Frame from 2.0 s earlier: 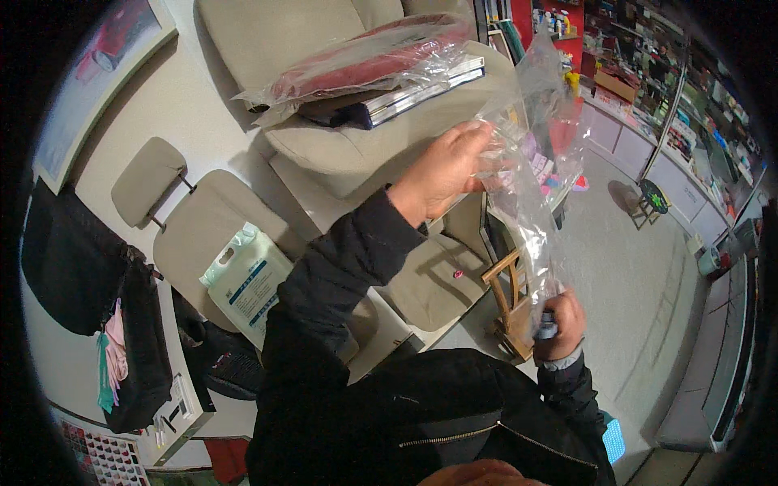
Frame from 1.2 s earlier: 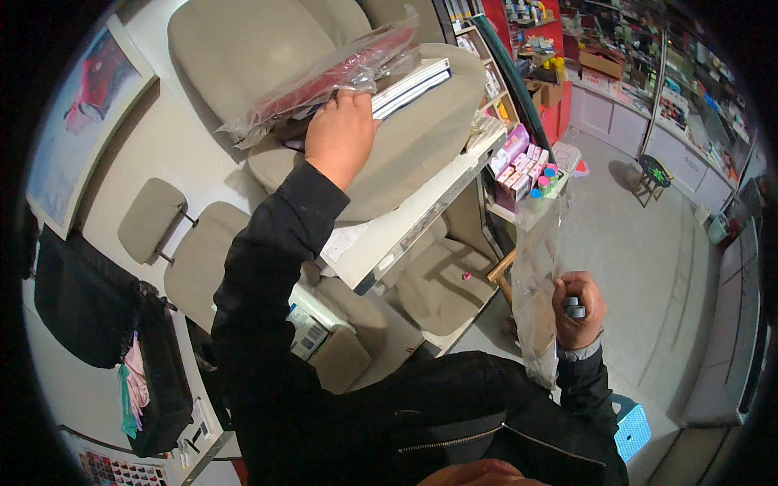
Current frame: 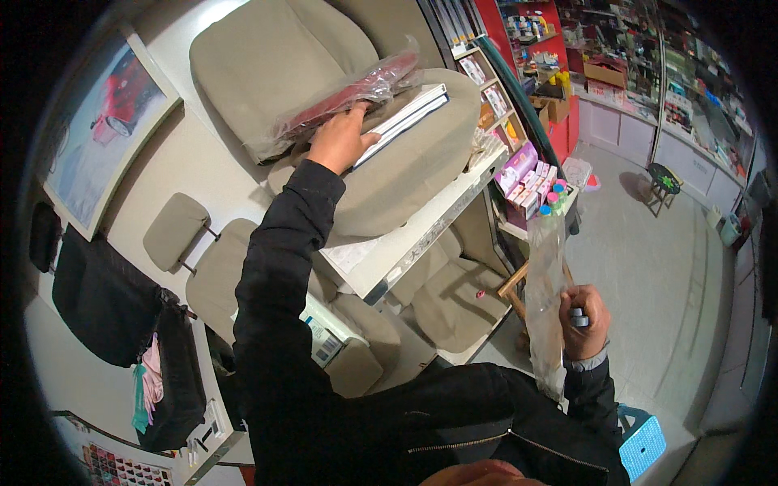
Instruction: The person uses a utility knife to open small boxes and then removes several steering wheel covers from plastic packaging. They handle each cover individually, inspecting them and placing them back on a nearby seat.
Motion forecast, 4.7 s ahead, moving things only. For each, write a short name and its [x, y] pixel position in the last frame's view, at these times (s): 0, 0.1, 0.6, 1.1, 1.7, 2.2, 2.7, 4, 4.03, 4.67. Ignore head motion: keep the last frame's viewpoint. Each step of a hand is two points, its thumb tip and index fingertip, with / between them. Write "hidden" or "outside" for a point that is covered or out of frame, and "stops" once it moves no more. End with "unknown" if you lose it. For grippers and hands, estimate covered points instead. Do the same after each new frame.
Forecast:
brown steering wheel cover: [365, 107] [364, 109] [348, 96] [334, 84] [282, 74] [246, 90] [249, 103] [457, 208] [461, 210] [511, 246]
clear plastic bag: [547, 304] [547, 304] [546, 305] [539, 303] [536, 301] [535, 299] [523, 301] [528, 318] [528, 317] [536, 319]
red steering wheel cover in plastic wrap: [346, 97] [346, 96] [338, 71] [341, 82] [328, 132] stops
gray utility knife: [579, 318] [579, 318] [576, 316] [572, 315] [572, 312] [569, 306] [562, 307] [582, 298] [582, 298] [565, 297]
left hand: [375, 137]/[364, 107] [377, 135]/[366, 107] [347, 94]/[339, 83] [304, 67]/[294, 57] [184, 79]/[181, 86] [126, 133]/[138, 134] [157, 165]/[170, 164] [386, 243]/[389, 249] [394, 246]/[395, 251] [506, 287]/[493, 276]
right hand: [564, 297]/[576, 307] [564, 298]/[576, 307] [562, 297]/[573, 305] [556, 296]/[568, 304] [558, 292]/[568, 302] [553, 289]/[563, 295] [544, 289]/[554, 296] [556, 288]/[565, 296] [556, 286]/[565, 294] [536, 287]/[546, 290]

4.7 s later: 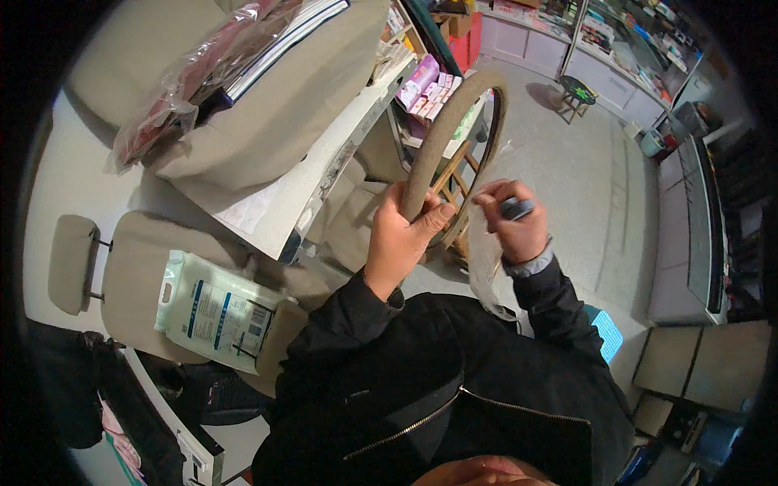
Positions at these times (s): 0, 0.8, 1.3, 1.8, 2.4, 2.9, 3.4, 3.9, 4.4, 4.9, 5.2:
brown steering wheel cover: [456, 158] [433, 163] [437, 152] [417, 177] [385, 228] [383, 242] [429, 227] [458, 201] [468, 202] [476, 202] [472, 193]
clear plastic bag: [486, 237] [468, 196] [452, 174] [455, 199] [491, 217] [470, 209] [466, 185] [479, 149] [491, 129] [495, 144] [472, 138]
gray utility knife: [515, 209] [494, 213] [466, 225] [519, 195] [518, 189] [501, 180] [504, 149] [501, 150] [494, 169] [492, 186] [478, 216]
left hand: [451, 207]/[428, 196] [425, 180]/[414, 178] [424, 173]/[413, 172] [405, 193]/[396, 194] [360, 256]/[353, 248] [289, 324]/[298, 310] [378, 245]/[380, 242] [391, 224]/[403, 220] [408, 222]/[419, 220] [418, 222]/[428, 221] [416, 217]/[426, 215]
right hand: [479, 202]/[492, 203] [462, 211]/[480, 209] [450, 231]/[469, 217] [501, 196]/[511, 193] [504, 191]/[516, 190] [489, 185]/[499, 182] [492, 150]/[504, 150] [489, 150]/[498, 145] [487, 170]/[490, 162] [487, 187]/[486, 176] [478, 214]/[475, 205]

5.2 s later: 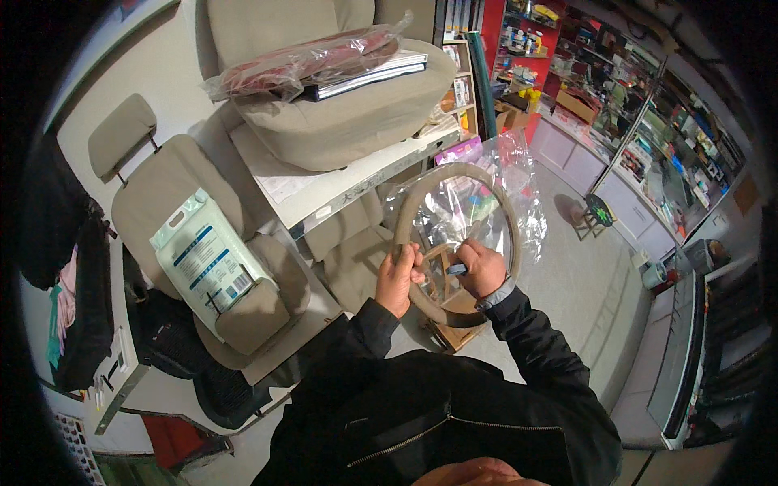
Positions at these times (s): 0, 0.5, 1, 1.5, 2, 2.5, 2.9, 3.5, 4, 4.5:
brown steering wheel cover: [457, 245] [453, 230] [443, 194] [445, 175] [460, 159] [458, 133] [450, 143] [330, 147] [280, 165] [297, 156]
clear plastic bag: [474, 204] [438, 218] [431, 194] [439, 175] [456, 159] [451, 139] [441, 147] [320, 165] [273, 175] [290, 160]
gray utility knife: [457, 269] [426, 301] [492, 265] [537, 254] [548, 251] [566, 231] hidden hidden hidden hidden
left hand: [406, 246]/[416, 250] [413, 242]/[424, 245] [387, 231]/[397, 226] [349, 226]/[373, 213] [387, 227]/[384, 203] [364, 253]/[364, 227] [357, 245]/[371, 240] [318, 294]/[291, 266] [282, 305]/[256, 283] [278, 282]/[273, 266]
right hand: [457, 267]/[457, 257] [423, 292]/[428, 285] [463, 269]/[478, 265] [515, 249]/[517, 255] [533, 237]/[538, 245] [550, 216]/[556, 228] [543, 215]/[545, 224] [461, 178]/[459, 174] [433, 173]/[431, 174] [436, 176]/[434, 177]

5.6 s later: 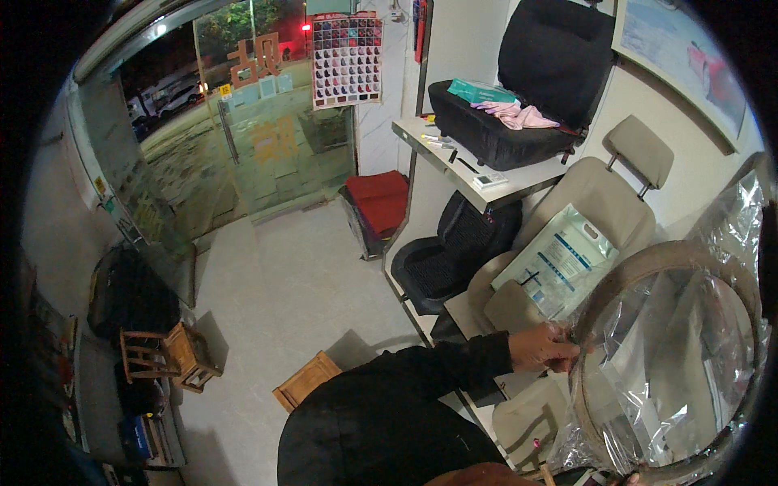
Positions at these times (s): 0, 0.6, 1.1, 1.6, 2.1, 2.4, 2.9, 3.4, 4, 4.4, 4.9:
brown steering wheel cover: [669, 362] [656, 357] [654, 206] [729, 181] [734, 327] [735, 331] [740, 339] [741, 342] [739, 339] stops
clear plastic bag: [669, 355] [662, 352] [645, 220] [708, 185] [733, 318] [734, 322] [739, 333] [739, 337] [739, 336] stops
red steering wheel cover in plastic wrap: [727, 341] [727, 341] [727, 341] [727, 341] [727, 341] [729, 361] [740, 361] [734, 371] [726, 352] stops
left hand: [576, 354]/[589, 344] [573, 364]/[587, 347] [552, 224]/[566, 224] [723, 219]/[721, 205] [728, 326]/[735, 310] [707, 342]/[734, 314] [729, 342]/[751, 341] [721, 381]/[746, 362] [736, 308]/[740, 296] [665, 261]/[661, 258] [499, 303]/[487, 283]
right hand: [639, 475]/[628, 482] [630, 472]/[626, 469] [622, 475]/[618, 485] outside outside outside outside outside outside outside outside

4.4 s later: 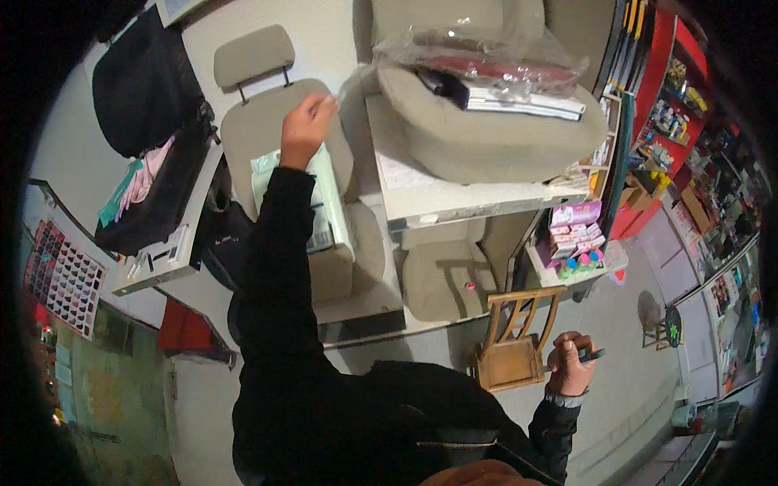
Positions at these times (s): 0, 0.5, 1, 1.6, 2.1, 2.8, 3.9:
gray utility knife: [588, 355] [542, 333] [488, 335] [480, 305] [492, 293] [545, 292] [547, 298]
beige headrest with metal prongs: [331, 272] [324, 277] [329, 280] [337, 286] [270, 208] outside [441, 5]
left hand: [330, 104]/[329, 106] [302, 280]/[280, 282] [308, 282]/[289, 274] [314, 286]/[300, 281] [230, 246]/[245, 227] outside [395, 4]/outside
right hand: [568, 340]/[571, 350] [513, 326]/[524, 332] [455, 331]/[469, 338] [446, 307]/[455, 311] [466, 292]/[469, 296] [526, 285]/[526, 289] [526, 282]/[527, 290]

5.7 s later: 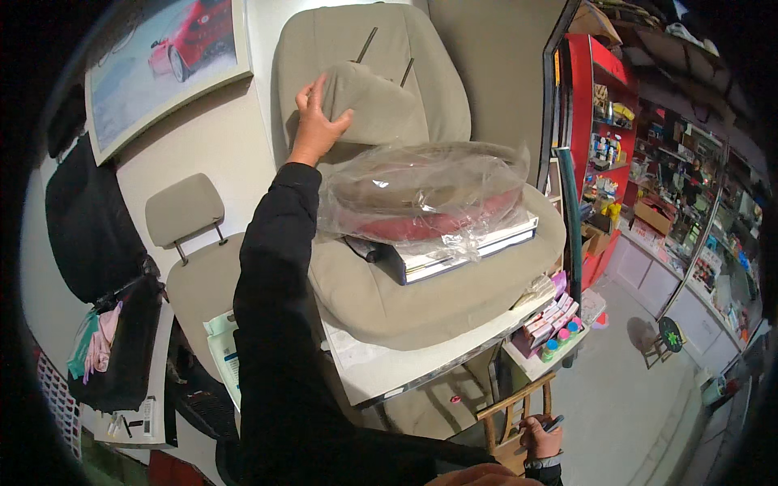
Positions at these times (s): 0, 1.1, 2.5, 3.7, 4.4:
gray utility knife: [551, 424] [531, 355] [479, 431] [389, 470] outside
beige headrest with metal prongs: [374, 107] [384, 139] hidden hidden hidden
left hand: [349, 115]/[320, 75] [279, 164]/[290, 161] [458, 448]/[458, 448] outside/[375, 482] outside
right hand: [530, 417]/[531, 423] [498, 357]/[510, 362] [460, 430]/[443, 438] [380, 476]/[377, 473] outside

